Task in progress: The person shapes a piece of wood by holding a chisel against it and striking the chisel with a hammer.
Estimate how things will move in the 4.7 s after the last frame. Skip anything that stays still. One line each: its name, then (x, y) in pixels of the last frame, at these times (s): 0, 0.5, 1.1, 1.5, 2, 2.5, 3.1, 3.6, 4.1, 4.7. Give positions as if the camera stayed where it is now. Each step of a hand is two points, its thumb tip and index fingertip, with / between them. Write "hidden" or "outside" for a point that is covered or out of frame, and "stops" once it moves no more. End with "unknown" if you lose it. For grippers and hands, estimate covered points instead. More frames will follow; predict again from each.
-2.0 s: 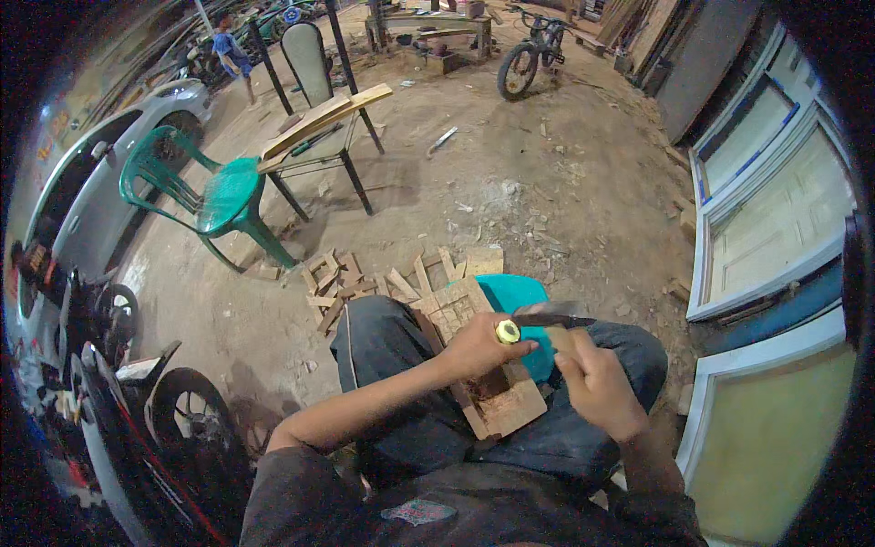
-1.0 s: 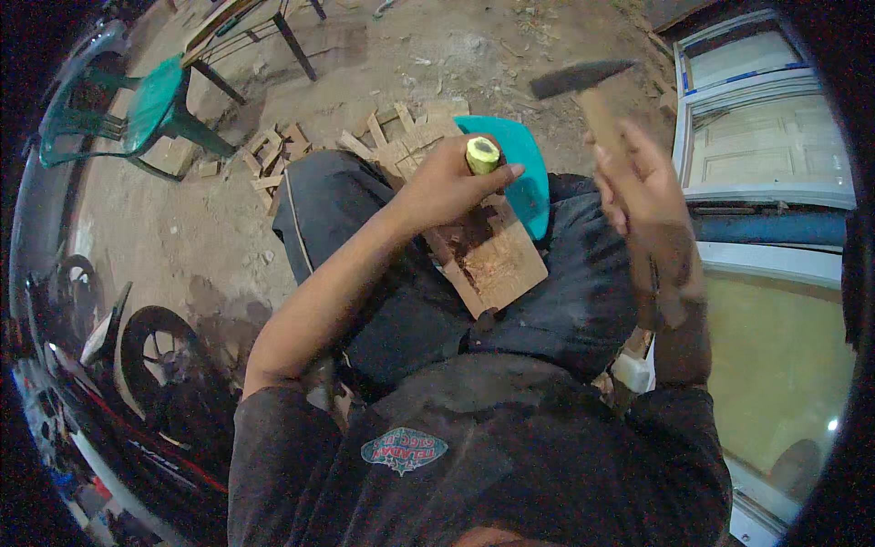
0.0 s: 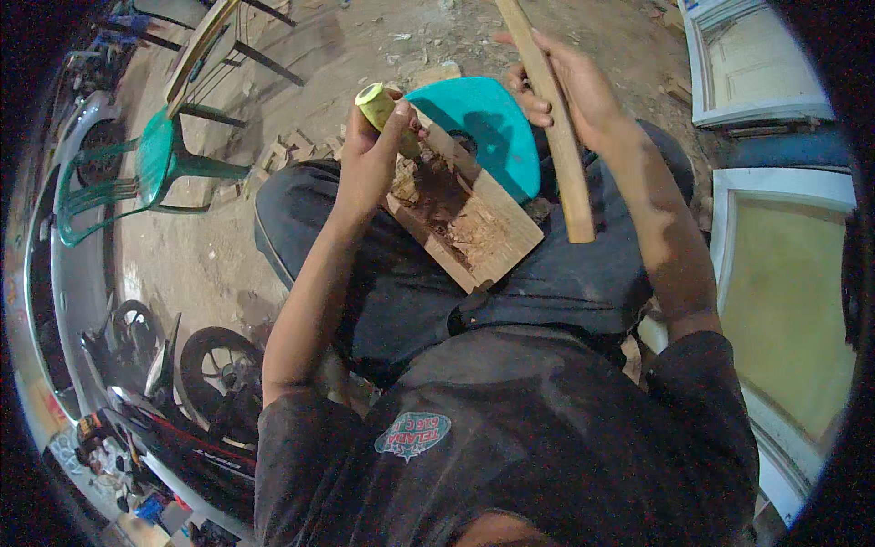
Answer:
chisel with yellow handle: (396, 130) (395, 132) (413, 127) (414, 120) stops
hammer with wooden handle: (551, 103) (517, 90) (535, 84) (617, 26) (558, 41) (500, 27) (490, 88) (500, 80) (464, 77) (495, 62)
left hand: (404, 103)/(403, 101) (403, 110)/(406, 109) (430, 127)/(429, 119) (434, 133)/(429, 120) (441, 136)/(424, 127) (435, 137)/(426, 120) (439, 134)/(427, 123) (436, 131)/(427, 123) (439, 132)/(430, 118) (433, 123)/(424, 115)
right hand: (532, 39)/(495, 45) (495, 94)/(475, 78) (505, 100)/(485, 74) outside (517, 19)/(505, 7) (458, 5)/(452, 4) (453, 86)/(462, 74) (457, 75)/(465, 46) (439, 84)/(414, 32) (459, 72)/(445, 12)

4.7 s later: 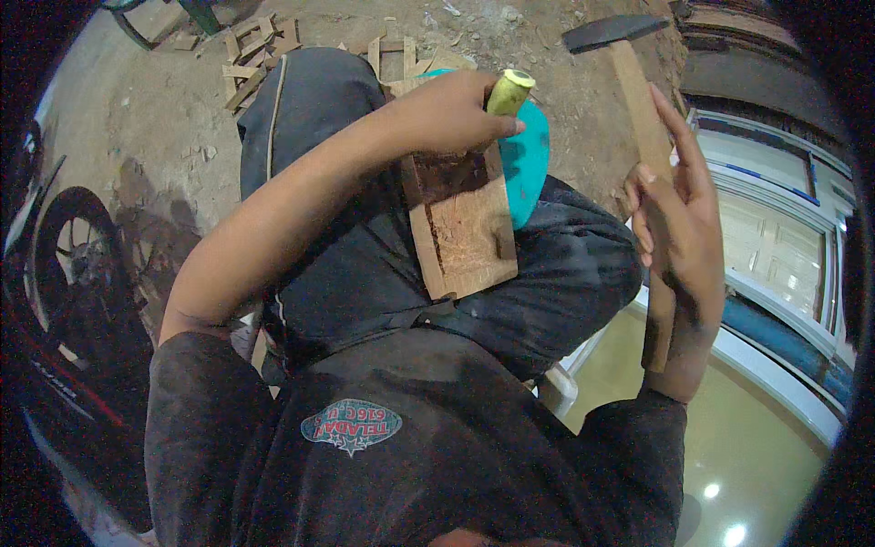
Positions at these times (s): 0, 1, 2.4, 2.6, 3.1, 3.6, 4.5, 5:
chisel with yellow handle: (499, 108) (497, 108) (502, 107) (505, 128) (501, 124) (503, 130) (502, 149) (513, 157)
hammer with wooden handle: (658, 175) (765, 169) (647, 165) (671, 165) (664, 186) (608, 212) (623, 198) (618, 217)
left hand: (518, 132)/(501, 112) (519, 122)/(505, 112) (523, 125)/(514, 109) (516, 147)/(509, 127) (512, 146)/(507, 128) (519, 150)/(513, 133) (515, 161)/(510, 149) (529, 169)/(517, 162)
right hand: (644, 162)/(649, 103) (779, 127)/(762, 80) (653, 170)/(657, 113) (666, 169)/(672, 117) (663, 197)/(675, 146) (644, 207)/(657, 151) (617, 197)/(619, 145) (616, 209)/(618, 170)

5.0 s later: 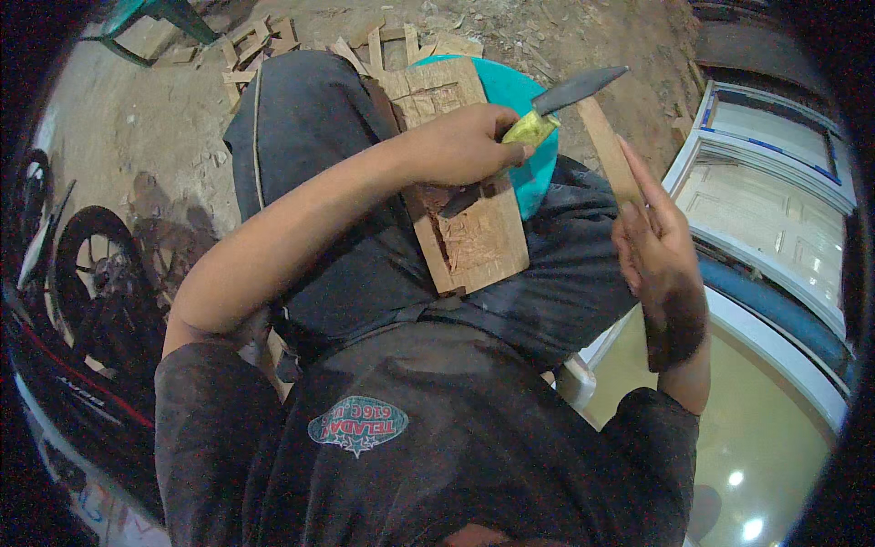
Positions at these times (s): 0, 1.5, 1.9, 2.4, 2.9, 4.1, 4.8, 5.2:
chisel with yellow handle: (514, 141) (530, 171) (536, 180) (538, 187) (542, 193) stops
hammer with wooden handle: (630, 202) (646, 216) (622, 249) (623, 262) (638, 273) (686, 310) (657, 271) (638, 275)
left hand: (532, 154)/(520, 146) (545, 191)/(543, 169) (553, 201)/(552, 180) (556, 209)/(551, 189) (558, 212)/(553, 190) (551, 214)/(551, 176) (547, 218)/(544, 189) (546, 215)/(543, 187)
right hand: (626, 194)/(629, 149) (651, 217)/(652, 181) (632, 258)/(627, 219) (628, 268)/(649, 227) (635, 279)/(654, 241) (703, 277)/(699, 256) (651, 268)/(663, 244) (635, 277)/(646, 243)

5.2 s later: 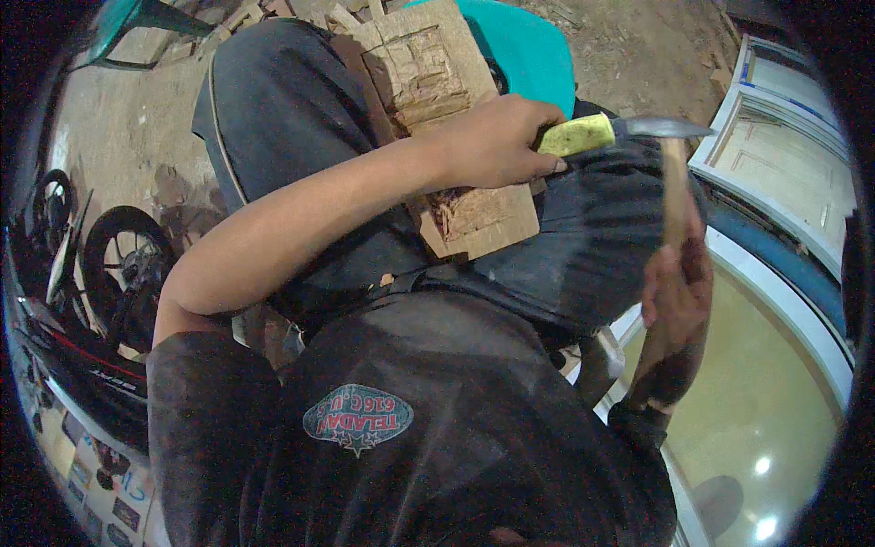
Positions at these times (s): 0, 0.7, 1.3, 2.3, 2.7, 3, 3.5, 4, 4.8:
chisel with yellow handle: (554, 141) (553, 140) (550, 143) (371, 269) (327, 271) (313, 272) (339, 297) (382, 246) (508, 243)
hammer with wooden handle: (675, 239) (673, 241) (741, 267) (653, 235) (651, 234) (652, 236) (651, 233) (655, 245) (659, 237)
left hand: (559, 164)/(556, 132) (564, 167)/(559, 135) (563, 156)/(558, 127) (371, 276)/(404, 254) (371, 288)/(384, 270) (349, 278)/(359, 261) (332, 310)/(350, 280) (419, 249)/(436, 229) (542, 266)/(547, 255)
right hand: (672, 241)/(685, 200) (675, 243)/(693, 204) (734, 256)/(751, 225) (650, 210)/(665, 164) (648, 218)/(662, 166) (651, 218)/(663, 168) (649, 212)/(659, 164) (652, 215)/(661, 165) (663, 215)/(671, 168)

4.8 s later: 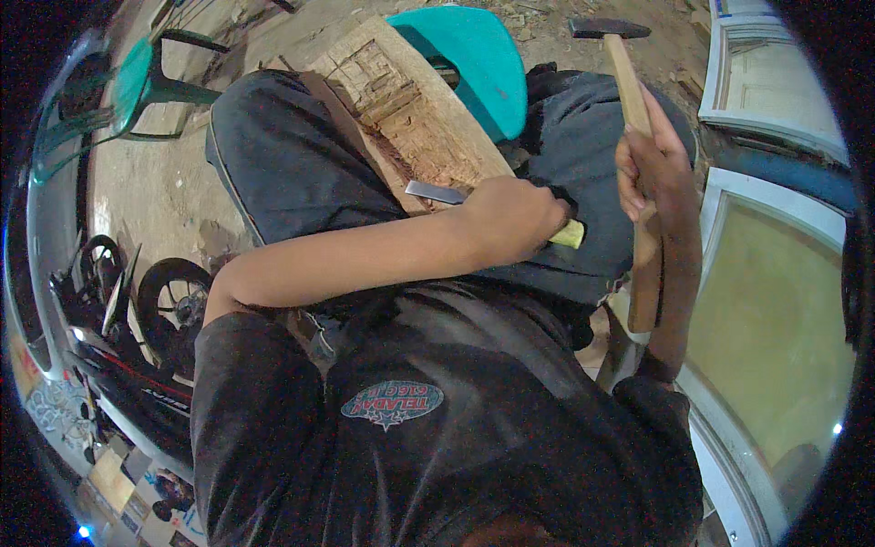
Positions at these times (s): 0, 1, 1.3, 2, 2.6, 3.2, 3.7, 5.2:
chisel with yellow handle: (495, 211) (380, 34) (403, 36) (332, 71) (362, 94) (387, 98) (386, 82) (396, 77)
hammer with wooden handle: (640, 157) (631, 146) (628, 139) (626, 144) (642, 135) (694, 96) (589, 110) (507, 89)
left hand: (534, 225)/(538, 214) (402, 8)/(400, 10) (430, 41)/(425, 28) (363, 69)/(357, 56) (381, 110)/(371, 75) (402, 116)/(392, 93) (402, 104)/(392, 87) (411, 101)/(399, 90)
right hand: (627, 128)/(628, 87) (611, 129)/(623, 87) (606, 127)/(619, 85) (602, 132)/(617, 85) (623, 126)/(636, 86) (637, 113)/(567, 80) (532, 84)/(536, 44) (481, 120)/(494, 71)

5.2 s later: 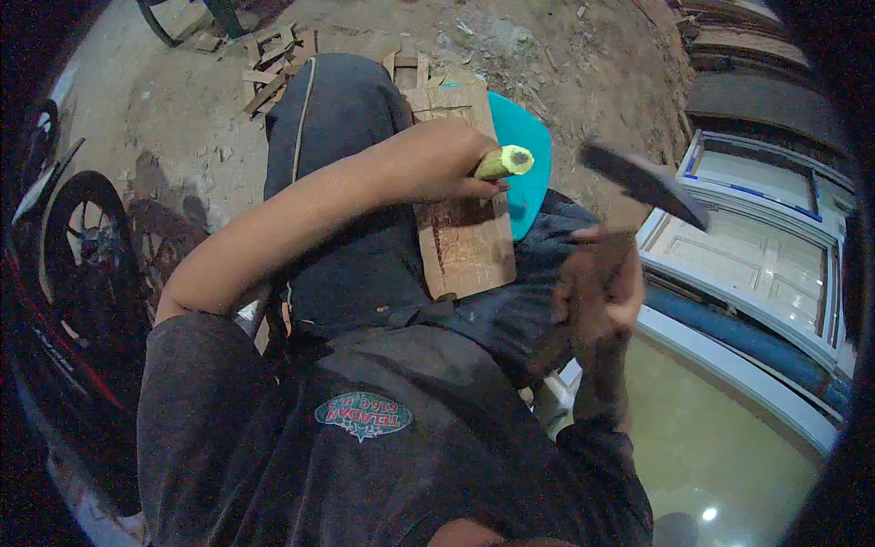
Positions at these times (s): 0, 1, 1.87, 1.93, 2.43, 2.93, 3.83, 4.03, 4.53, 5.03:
chisel with yellow handle: (495, 165) (473, 166) (478, 172) (478, 169) (504, 172) (466, 153) (473, 161) (478, 161) stops
hammer with wooden handle: (604, 257) (560, 251) (627, 250) (662, 265) (672, 306) (599, 252) (687, 302) (600, 249) (724, 360) (708, 321)
left hand: (499, 195)/(485, 174) (487, 192)/(471, 174) (484, 201)/(472, 178) (486, 200)/(474, 177) (500, 200)/(488, 177) (481, 182)/(467, 161) (480, 189)/(466, 164) (480, 190)/(475, 167) (488, 195)/(476, 174) (489, 194)/(476, 174)
right hand: (591, 272)/(591, 232) (599, 270)/(593, 248) (561, 266)/(572, 249) (612, 280)/(614, 257) (580, 278)/(568, 265) (597, 238)/(579, 239) (712, 302)/(679, 263) (588, 264)/(586, 235) (749, 339)/(716, 293) (701, 305)/(652, 293)

